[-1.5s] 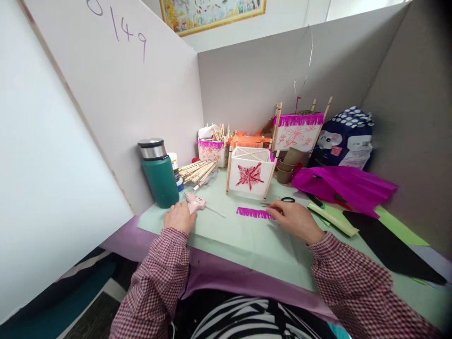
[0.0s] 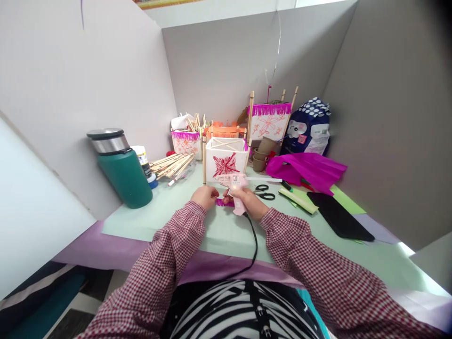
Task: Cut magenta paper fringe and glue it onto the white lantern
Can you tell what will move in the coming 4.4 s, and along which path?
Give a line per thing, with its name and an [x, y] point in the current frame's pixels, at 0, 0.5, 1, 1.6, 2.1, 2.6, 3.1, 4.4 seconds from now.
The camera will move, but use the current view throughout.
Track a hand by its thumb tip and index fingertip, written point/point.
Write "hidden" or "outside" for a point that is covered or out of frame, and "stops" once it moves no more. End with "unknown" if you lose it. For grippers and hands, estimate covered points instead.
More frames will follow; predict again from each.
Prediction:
left hand: [215, 198]/[219, 198] [217, 199]/[219, 200] [214, 199]/[219, 198] [215, 197]/[217, 198] [218, 197]/[219, 198] [220, 198]/[219, 199] [218, 198]/[218, 198] [219, 210]/[222, 207]

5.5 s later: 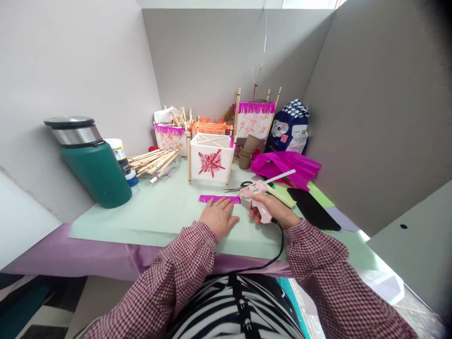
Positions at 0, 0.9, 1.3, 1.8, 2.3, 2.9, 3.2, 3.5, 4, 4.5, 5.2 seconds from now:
pink hot glue gun: [257, 195] [257, 195] [257, 195] [261, 193] [257, 189] [220, 190] [214, 192] [214, 192] [215, 192] [219, 185] [183, 179]
right hand: [249, 196]/[249, 207] [249, 196]/[251, 209] [248, 196]/[252, 208] [252, 194]/[256, 206] [248, 191]/[251, 203] [214, 192]/[214, 202] [209, 192]/[211, 202] [208, 192]/[211, 203] [209, 191]/[212, 202] [212, 188]/[216, 199] [186, 191]/[183, 196]

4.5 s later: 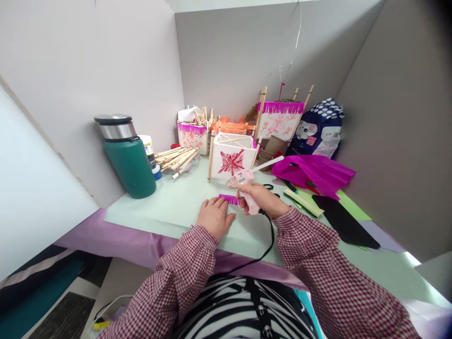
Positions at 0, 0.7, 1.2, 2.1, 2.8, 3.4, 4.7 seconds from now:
pink hot glue gun: [244, 185] [206, 176] [177, 188] stops
magenta paper fringe strip: [229, 200] [229, 200] [230, 199] [239, 176] [244, 191] [235, 178] [229, 151]
left hand: [234, 214]/[231, 204] [207, 196]/[207, 200] [171, 198]/[166, 199] [231, 194]/[247, 203] [240, 187]/[239, 197] [237, 177]/[232, 188] [223, 155]/[222, 155]
right hand: [235, 187]/[238, 199] [210, 188]/[206, 193] [236, 196]/[234, 197] [243, 164]/[245, 166] [268, 181]/[252, 184] [246, 174]/[238, 177] [225, 140]/[229, 143]

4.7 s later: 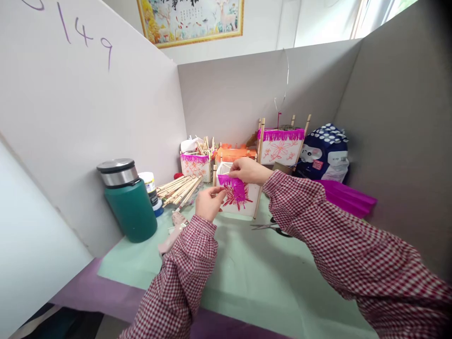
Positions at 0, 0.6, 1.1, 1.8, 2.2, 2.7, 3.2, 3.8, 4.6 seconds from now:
magenta paper fringe strip: [233, 187] [231, 180] [231, 180] [229, 188] [229, 187] [230, 183] [237, 187] [249, 187] [254, 182]
left hand: [227, 192]/[226, 191] [223, 178]/[222, 184] [222, 179]/[221, 185] [221, 177]/[221, 185] [220, 177]/[221, 185] [218, 180]/[216, 186] [231, 177]/[232, 179] [248, 179]/[251, 181] [254, 176]/[257, 181]
right hand: [228, 176]/[233, 179] [225, 174]/[233, 179] [226, 174]/[233, 178] [220, 172]/[223, 177] [218, 172]/[221, 176] [220, 168]/[222, 170] [240, 200]/[239, 205] [254, 188]/[251, 194] [265, 184]/[264, 184]

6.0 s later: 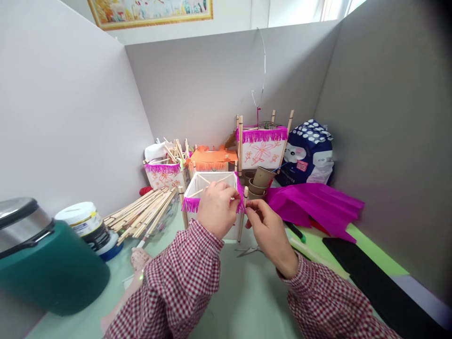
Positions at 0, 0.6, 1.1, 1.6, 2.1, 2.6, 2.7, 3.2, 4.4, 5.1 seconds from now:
pink hot glue gun: [138, 268] [138, 268] [138, 268] [138, 268] [139, 274] [140, 278] [138, 277] [252, 236] [239, 207] [237, 210]
magenta paper fringe strip: [198, 204] [198, 205] [217, 207] [214, 207] stops
left hand: [237, 198]/[239, 202] [239, 211]/[244, 198] [198, 220]/[209, 199] [190, 222]/[198, 201] [161, 232]/[167, 220] [127, 306]/[123, 310] [125, 308]/[126, 308] [239, 282]/[233, 250] [204, 204]/[208, 204] [204, 205]/[207, 205]
right hand: [248, 208]/[244, 207] [250, 210]/[246, 207] [239, 223]/[229, 200] [241, 226]/[230, 202] [230, 235]/[219, 218] [216, 261]/[210, 259] [216, 262]/[210, 262] [234, 259]/[221, 239] [231, 216]/[228, 238] [229, 220]/[229, 246]

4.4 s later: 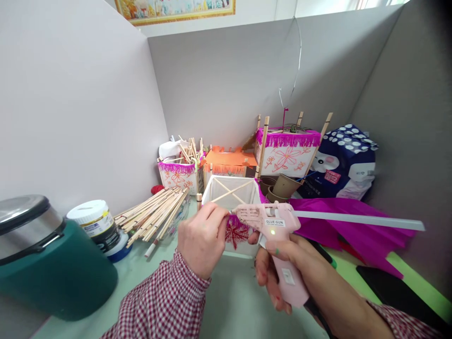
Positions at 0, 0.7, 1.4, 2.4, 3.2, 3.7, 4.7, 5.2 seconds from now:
pink hot glue gun: [275, 231] [272, 235] [276, 239] [273, 236] [270, 237] [271, 239] [272, 241] [279, 241]
right hand: [264, 241]/[259, 269] [261, 246]/[260, 279] [262, 244]/[263, 286] [258, 244]/[262, 288] [257, 244]/[259, 290] [257, 244]/[257, 292] [256, 247]/[258, 298] [264, 247]/[267, 299]

